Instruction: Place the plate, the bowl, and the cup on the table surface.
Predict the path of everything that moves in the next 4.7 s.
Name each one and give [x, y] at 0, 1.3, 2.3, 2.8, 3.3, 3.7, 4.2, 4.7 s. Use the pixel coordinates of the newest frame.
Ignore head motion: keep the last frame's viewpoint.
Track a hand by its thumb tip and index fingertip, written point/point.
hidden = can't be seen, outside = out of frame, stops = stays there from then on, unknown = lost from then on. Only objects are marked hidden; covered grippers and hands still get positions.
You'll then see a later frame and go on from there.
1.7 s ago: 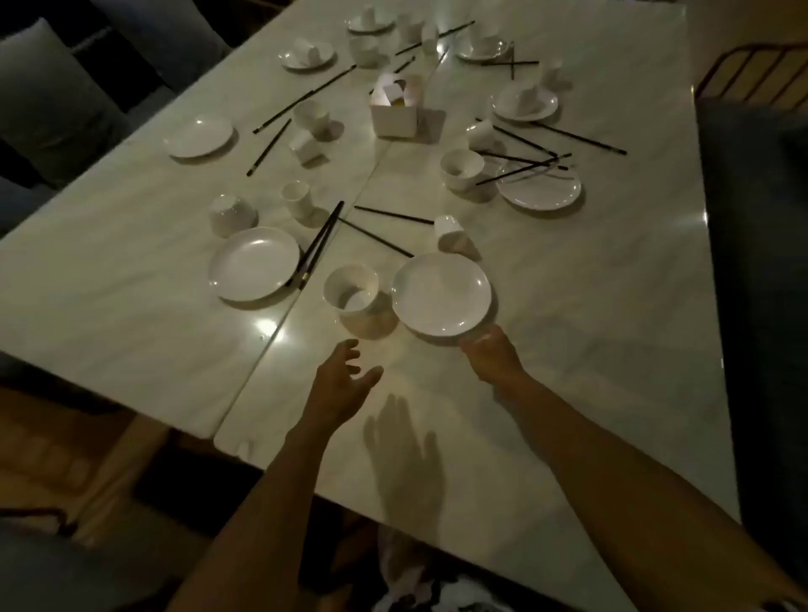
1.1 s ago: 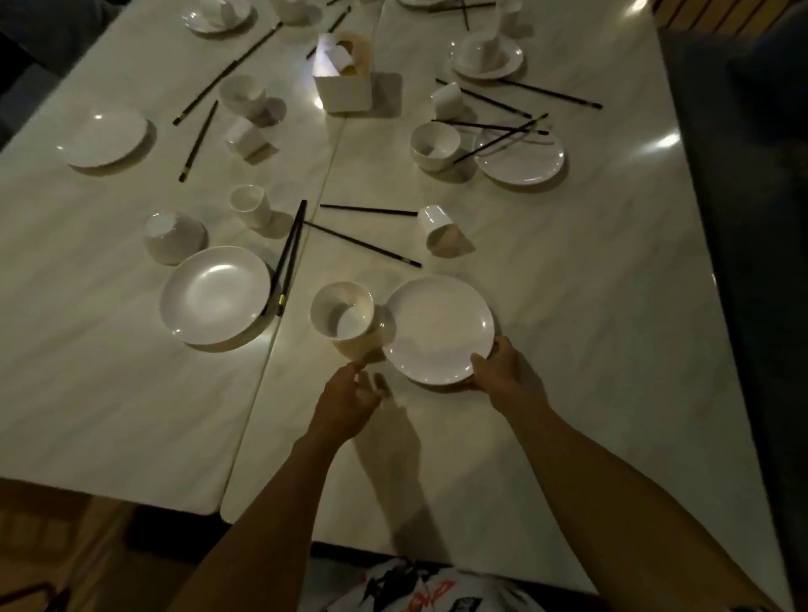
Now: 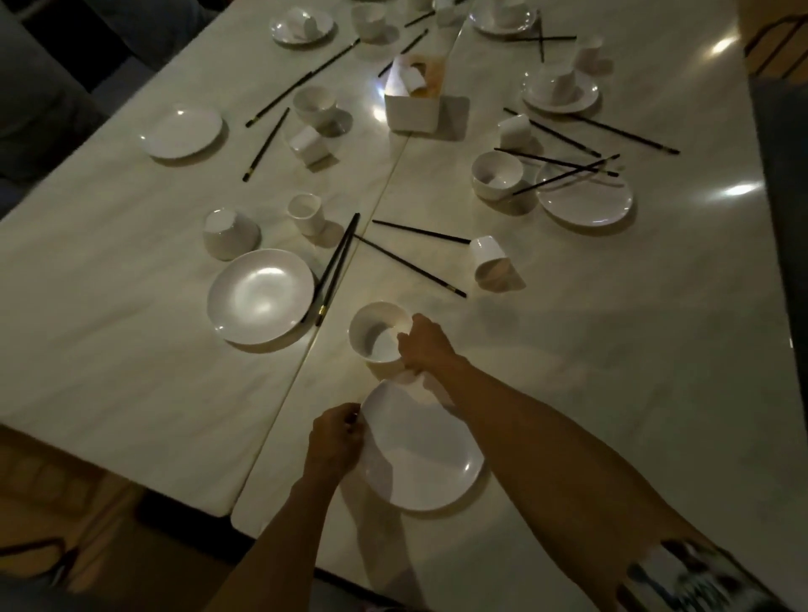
white plate: [420, 444] [441, 437] stops
small white bowl: [380, 333] [558, 398] [558, 398] [558, 398] [532, 395] [534, 397] stops
small white cup: [487, 254] [496, 253] [374, 357] [367, 381] [374, 365] [384, 348] stops
left hand: [362, 416]/[366, 409] [500, 270]/[496, 229] [362, 344]/[367, 359] [380, 384]/[351, 351] [393, 390]/[373, 349] [406, 378]/[376, 337] [385, 300]/[371, 297] [429, 257]/[409, 264]
right hand: [397, 335]/[408, 328] [541, 336]/[554, 324] [483, 378]/[501, 345] [488, 402]/[528, 359] [496, 408]/[559, 375] [491, 412]/[557, 374] [461, 305]/[477, 285] [474, 250]/[472, 242]

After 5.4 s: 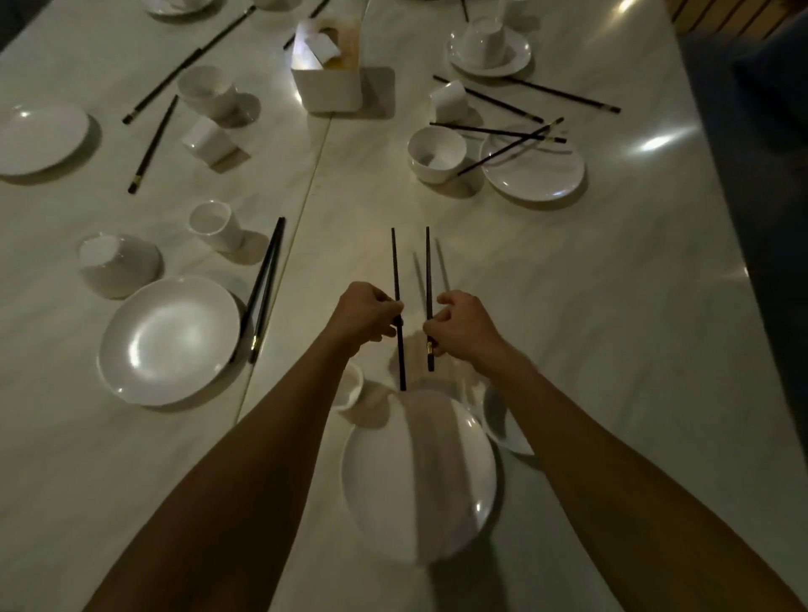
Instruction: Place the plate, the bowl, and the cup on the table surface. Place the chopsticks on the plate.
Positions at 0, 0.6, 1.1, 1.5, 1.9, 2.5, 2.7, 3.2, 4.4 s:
black chopstick: [398, 309] [419, 459] [407, 498] [412, 497] [411, 496] [413, 498] [412, 497] [414, 497] [394, 478]
black chopstick: [429, 299] [423, 447] [414, 494] [418, 496] [417, 495] [419, 500] [419, 499] [420, 498] [401, 478]
white plate: [169, 339] [169, 339] [169, 339] [169, 339] [169, 339] [169, 339] [169, 339] [169, 339] [151, 345]
left hand: [399, 302]/[398, 310] [416, 448]/[420, 450] [404, 499]/[404, 499] [408, 498]/[408, 490] [406, 500]/[407, 498] [409, 493]/[411, 487] [409, 492]/[410, 484] [408, 491]/[408, 491] [28, 395]/[22, 361]
right hand: [427, 328]/[438, 299] [420, 502]/[420, 472] [408, 531]/[411, 516] [415, 531]/[409, 514] [409, 532]/[409, 513] [417, 530]/[410, 508] [414, 529]/[411, 505] [414, 521]/[420, 499] [130, 405]/[177, 363]

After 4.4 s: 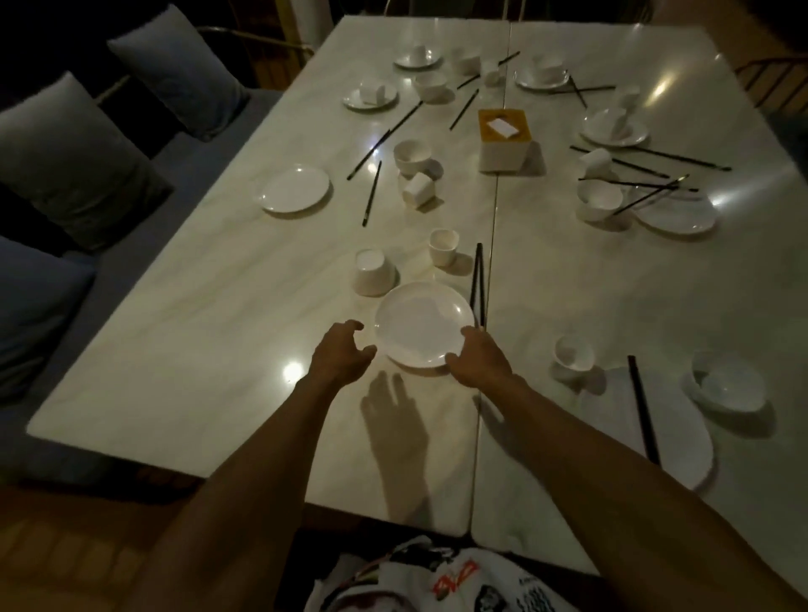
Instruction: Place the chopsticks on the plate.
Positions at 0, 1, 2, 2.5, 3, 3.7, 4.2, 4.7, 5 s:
white plate: [424, 324] [392, 346] [332, 386] stops
small white bowl: [371, 271] [371, 271] [371, 271] [378, 271] [370, 277] [419, 333] stops
small white cup: [443, 246] [443, 246] [443, 246] [443, 246] [443, 246] [443, 246] [443, 244] [411, 260] [318, 296]
left hand: [376, 345]/[359, 326] [320, 351]/[324, 343] [359, 299]/[347, 263] [385, 290]/[376, 250] [365, 268]/[379, 281] [317, 325]/[314, 315] [446, 264]/[434, 220] [415, 276]/[412, 245] [322, 313]/[324, 284]
right hand: [445, 355]/[461, 332] [427, 359]/[434, 337] [390, 322]/[406, 311] [396, 300]/[411, 286] [349, 292]/[389, 263] [378, 339]/[451, 319] [423, 285]/[462, 281] [414, 299]/[447, 294] [386, 327]/[431, 307]

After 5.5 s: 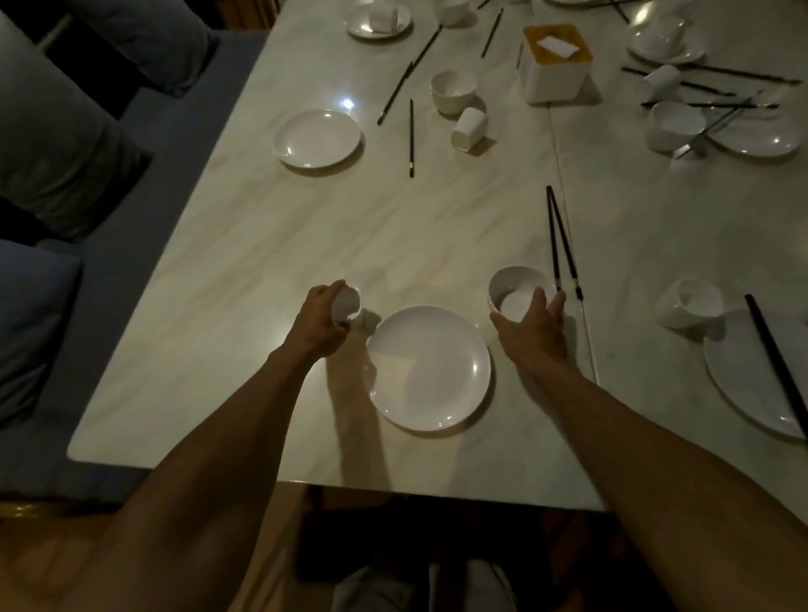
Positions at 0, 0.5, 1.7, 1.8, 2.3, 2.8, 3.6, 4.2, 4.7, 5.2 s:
small white cup: [345, 305] [346, 307] [359, 298] stops
pair of black chopsticks: [561, 242] [561, 242] [561, 242] [561, 242] [561, 242] [554, 241] [562, 265] [463, 311] [425, 359] [420, 366]
left hand: [343, 325]/[338, 281] [363, 331]/[301, 302] [380, 308]/[351, 293] [383, 308]/[354, 292] [399, 279]/[388, 239] [543, 216]/[536, 204] [530, 233]/[522, 225] [440, 263]/[442, 255] [396, 377]/[400, 353] [407, 359]/[407, 354]
right hand: [492, 312]/[542, 287] [483, 350]/[545, 340] [479, 306]/[534, 290] [476, 307]/[532, 291] [552, 263]/[577, 264] [558, 225]/[569, 232] [561, 254]/[571, 248] [459, 293]/[462, 300] [418, 347]/[424, 347] [418, 353]/[422, 352]

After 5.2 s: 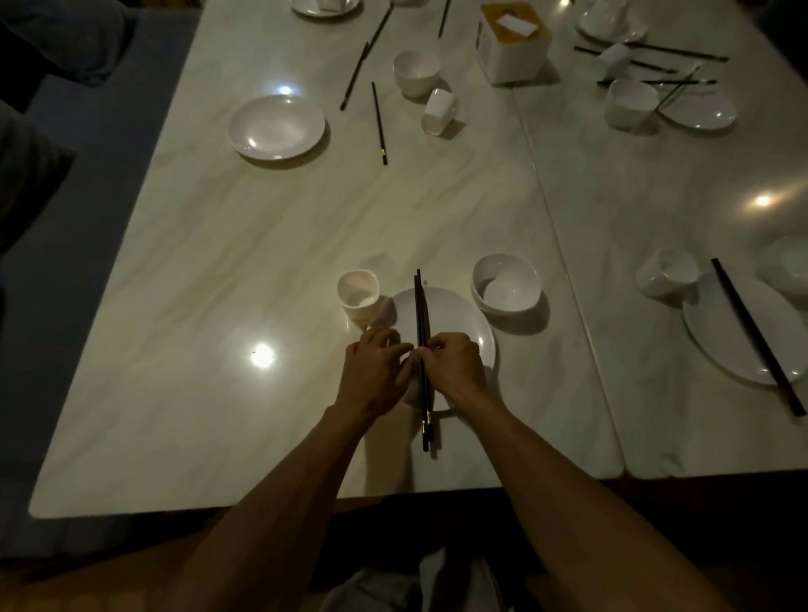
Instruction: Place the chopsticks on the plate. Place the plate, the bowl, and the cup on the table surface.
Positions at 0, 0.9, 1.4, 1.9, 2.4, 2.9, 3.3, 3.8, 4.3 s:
left hand: [413, 355]/[410, 349] [423, 353]/[417, 345] [411, 352]/[406, 343] [280, 318]/[273, 297] [109, 292]/[103, 262] [84, 243]/[74, 203] [97, 220]/[98, 177] [110, 190]/[112, 144] [229, 163]/[245, 132]
right hand: [422, 347]/[425, 345] [430, 348]/[427, 351] [443, 337]/[444, 338] [351, 283]/[355, 286] [209, 298]/[240, 276] [189, 266]/[229, 240] [153, 250]/[204, 221] [163, 236]/[215, 210] [247, 202]/[294, 194]

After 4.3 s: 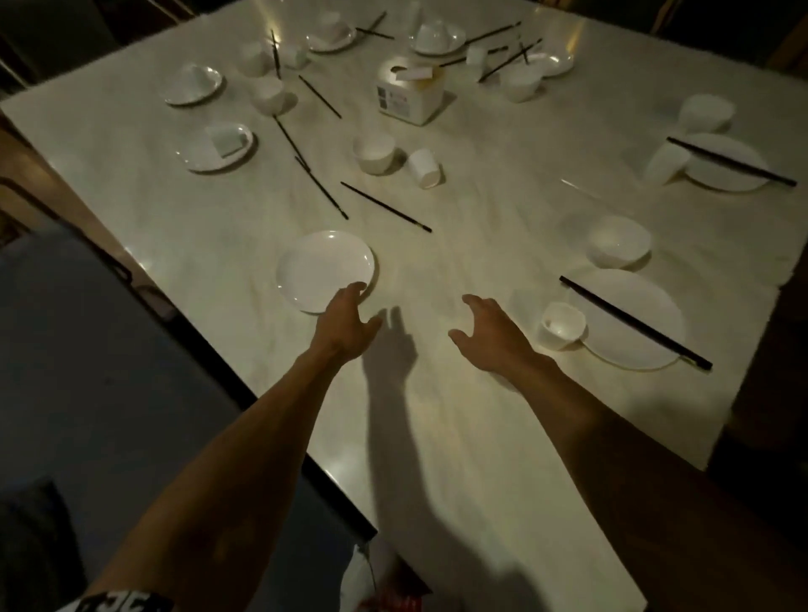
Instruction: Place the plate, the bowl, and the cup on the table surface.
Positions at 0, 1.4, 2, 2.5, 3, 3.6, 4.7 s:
black chopstick: [322, 188] [322, 188] [322, 188] [322, 188] [317, 184] [335, 208] [320, 280]
black chopstick: [386, 207] [386, 207] [386, 207] [386, 207] [383, 205] [389, 215] [326, 290]
left hand: [380, 317]/[359, 284] [285, 247]/[286, 255] [286, 272]/[292, 274] [309, 239]/[302, 245] [339, 198]/[327, 201] [331, 228]/[318, 239] [298, 308]/[302, 303]
right hand: [449, 329]/[465, 295] [361, 277]/[373, 270] [368, 304]/[376, 295] [374, 288]/[391, 301] [388, 221]/[397, 211] [386, 232]/[395, 231] [319, 304]/[318, 300]

